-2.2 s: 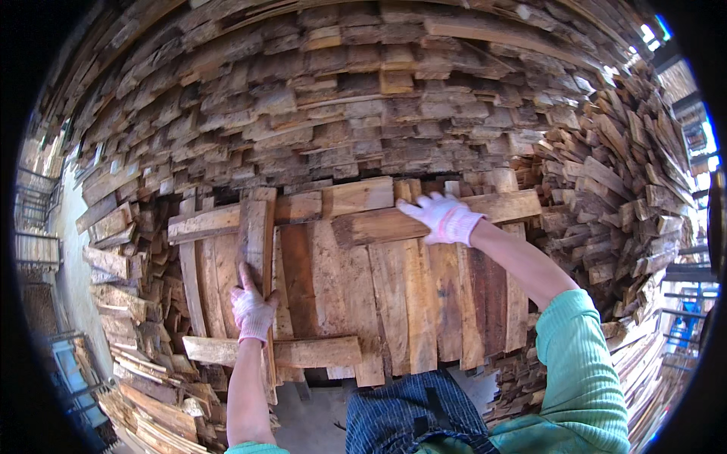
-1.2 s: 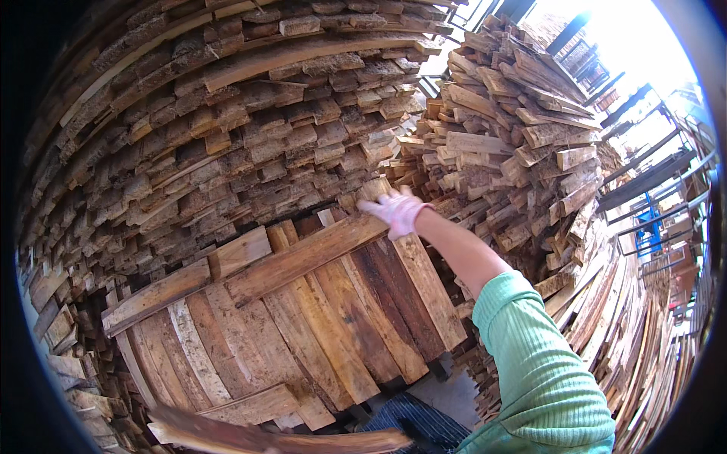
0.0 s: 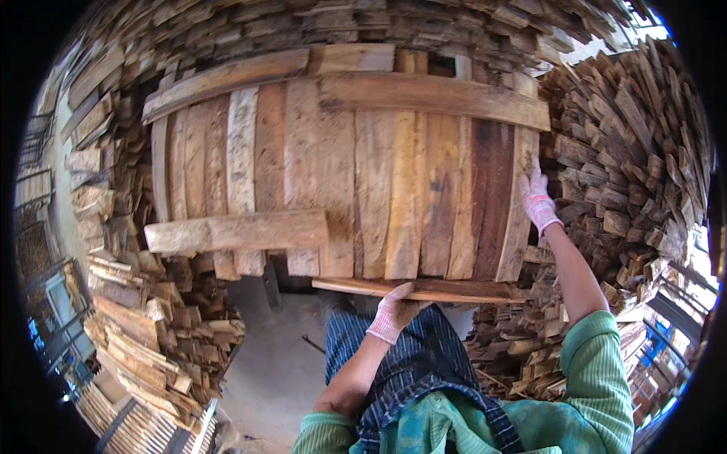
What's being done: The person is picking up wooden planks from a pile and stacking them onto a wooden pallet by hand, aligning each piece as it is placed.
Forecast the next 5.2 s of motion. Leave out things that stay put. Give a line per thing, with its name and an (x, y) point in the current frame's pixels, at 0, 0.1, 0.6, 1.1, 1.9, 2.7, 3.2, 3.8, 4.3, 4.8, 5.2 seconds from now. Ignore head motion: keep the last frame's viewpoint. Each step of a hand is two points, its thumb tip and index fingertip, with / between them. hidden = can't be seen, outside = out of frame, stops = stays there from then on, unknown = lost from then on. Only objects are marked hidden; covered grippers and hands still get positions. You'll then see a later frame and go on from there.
dark reddish plank: (420, 292) (406, 300) (418, 258) (422, 258) (415, 251) hidden hidden hidden (426, 254) stops
light orange plank: hidden hidden hidden hidden hidden (85, 238) (84, 242) (88, 257) (95, 256) (178, 153) (183, 166)
long speckled plank: hidden hidden hidden hidden hidden hidden hidden (113, 222) (114, 244) (222, 191) (216, 178)
smooth pinkish-brown plank: hidden hidden hidden hidden hidden (73, 179) (70, 184) (100, 211) (105, 225) (245, 162) (279, 175)
left hand: (409, 285)/(415, 277) (401, 302)/(406, 294) (334, 294)/(340, 282) (276, 254)/(300, 250) (297, 247)/(316, 244) (141, 210)/(120, 192) (120, 198)/(110, 195) (140, 291)/(128, 274) (113, 274)/(123, 273) (223, 209)/(186, 179) (202, 190)/(181, 165)
right hand: (519, 182)/(527, 161) (492, 184)/(493, 161) (439, 266)/(413, 259) (441, 265)/(417, 257) (440, 272)/(419, 255) (124, 182)/(109, 164) (110, 184)/(98, 165) (118, 234)/(134, 209) (117, 273)/(134, 236) (236, 223)/(272, 198) (279, 230)/(300, 194)

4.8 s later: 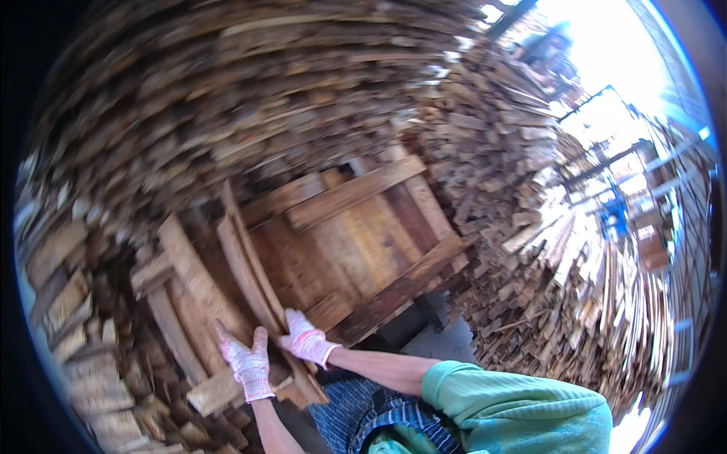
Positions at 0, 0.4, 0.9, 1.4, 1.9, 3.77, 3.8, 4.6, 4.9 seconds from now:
light orange plank: (210, 295) (199, 316) (166, 317) (165, 318) (163, 322) (167, 340) stops
long speckled plank: (252, 318) (238, 312) (238, 312) (238, 312) (239, 307) hidden hidden hidden hidden
smooth pinkish-brown plank: (259, 289) (287, 289) (286, 272) (274, 272) (279, 259) (209, 340) (203, 346) (198, 325) (198, 325)
pale tapered plank: hidden hidden hidden hidden hidden hidden hidden (127, 449) outside
speckled brown plank: hidden hidden hidden hidden hidden hidden hidden (122, 443) outside
orange-brown plank: hidden hidden hidden hidden hidden hidden hidden (108, 427) (122, 438)
left hand: (260, 331)/(212, 322) (222, 332)/(189, 320) (207, 352)/(168, 342) (214, 360)/(178, 344) (204, 361)/(174, 341) (175, 361)/(148, 354) (174, 365)/(144, 357) (145, 427)/(127, 415) outside/(157, 450)
right hand: (275, 338)/(288, 309) (309, 327)/(307, 296) (290, 309)/(290, 275) (256, 294)/(265, 252) (228, 319)/(229, 277) (174, 331)/(155, 301) (164, 331)/(141, 303) (115, 402)/(127, 416) (156, 440)/(165, 444)

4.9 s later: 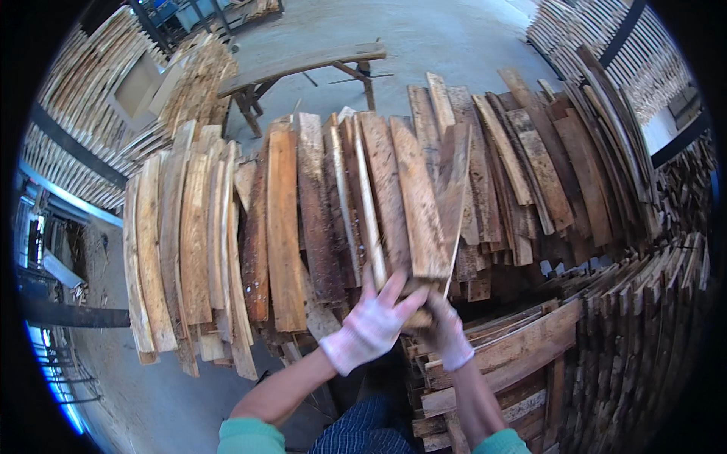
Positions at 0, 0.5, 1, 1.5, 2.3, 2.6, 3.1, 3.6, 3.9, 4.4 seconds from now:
light orange plank: (505, 346) (505, 346) (505, 346) (505, 346) (505, 346) (505, 346) (505, 346) (520, 340) (515, 343) (515, 343)
pale tapered plank: (369, 204) (391, 235) (400, 380) (511, 408) (524, 453) (519, 446) (515, 398) stops
speckled brown plank: (390, 204) (413, 242) (434, 396) (521, 440) outside outside (523, 429) (520, 408) stops
orange-brown plank: (421, 199) (430, 223) (438, 379) (502, 433) outside outside (498, 450) (498, 450) (493, 449) (502, 430)
narrow golden plank: hidden hidden hidden hidden hidden hidden hidden hidden (423, 208) (406, 197)
left hand: (398, 322)/(425, 294) (403, 285)/(371, 266) (394, 342)/(399, 336) (468, 442)/(469, 425) outside/(515, 434) (490, 453)/(519, 430) (484, 408)/(506, 385) (488, 342)/(482, 324) (482, 331)/(483, 298) (409, 258)/(432, 239)
right hand: (432, 292)/(411, 284) (452, 290)/(436, 286) (462, 369)/(440, 351) outside/(484, 447) outside outside (480, 415)/(504, 419) (501, 393)/(517, 401) (508, 431)/(528, 435) (506, 425)/(526, 420)

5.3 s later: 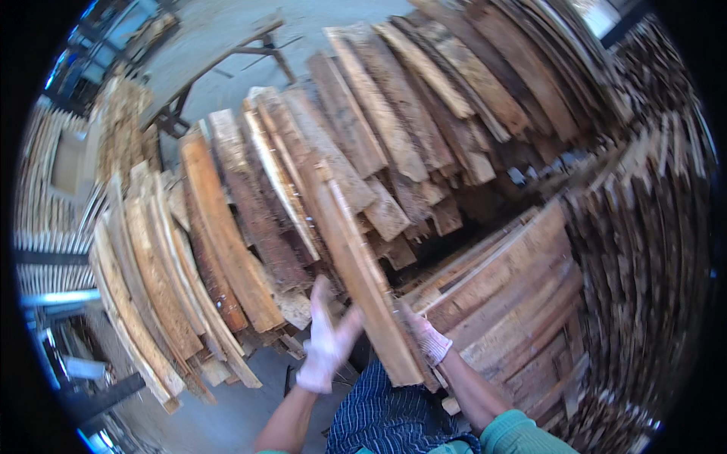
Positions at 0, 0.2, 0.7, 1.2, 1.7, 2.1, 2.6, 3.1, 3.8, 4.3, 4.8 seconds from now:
grey weathered plank: (381, 295) (437, 319) (547, 356) (521, 369) (526, 352) stops
narrow golden plank: (361, 278) (380, 312) (560, 341) (561, 351) (572, 372) (540, 358) hidden hidden hidden (545, 356) (545, 356)
smooth brown plank: (346, 113) (346, 113) (346, 113) (346, 113) (346, 113) (346, 113) (343, 104) (362, 108) (342, 123) (393, 279) (526, 346)
rough mottled plank: hidden hidden hidden hidden hidden hidden hidden hidden (368, 133) (404, 289) (537, 368)
left hand: (367, 311)/(333, 279) (373, 299)/(364, 283) (514, 366)/(511, 320) (517, 373)/(529, 336) (534, 408)/(548, 373) (412, 236)/(395, 192) (400, 150)/(349, 137) (415, 153)/(368, 148) (379, 175)/(341, 158) (402, 374)/(371, 345) (453, 404)/(470, 382)
right hand: (397, 297)/(373, 306) (384, 331)/(399, 290) (489, 383)/(530, 374) (504, 379)/(519, 368) (544, 366)/(550, 358) (536, 358)/(557, 352) (432, 177)/(450, 190) (443, 178)/(439, 188) (379, 168)/(394, 166) (404, 296)/(392, 281) (523, 384)/(543, 368)

